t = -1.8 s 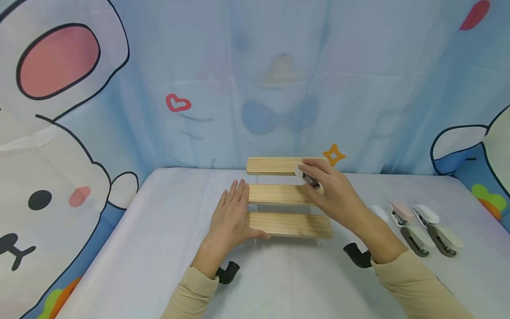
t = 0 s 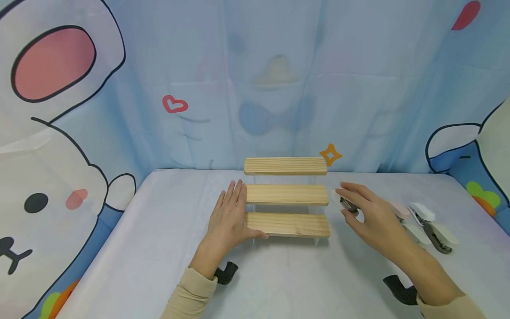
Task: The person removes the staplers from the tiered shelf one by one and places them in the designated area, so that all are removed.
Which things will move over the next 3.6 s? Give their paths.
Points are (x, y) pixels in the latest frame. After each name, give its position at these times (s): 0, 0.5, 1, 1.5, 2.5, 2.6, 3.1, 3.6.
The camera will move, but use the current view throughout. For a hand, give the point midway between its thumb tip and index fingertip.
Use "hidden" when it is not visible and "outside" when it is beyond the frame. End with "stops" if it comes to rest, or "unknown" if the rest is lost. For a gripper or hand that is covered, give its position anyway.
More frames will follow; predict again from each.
small pink and white stapler: (349, 206) (361, 217) (374, 231) (386, 244) (401, 262) (404, 264) (406, 269) hidden
right hand: (351, 199) (361, 211) (375, 224) (384, 236) (401, 258) (404, 261) (406, 266) unknown

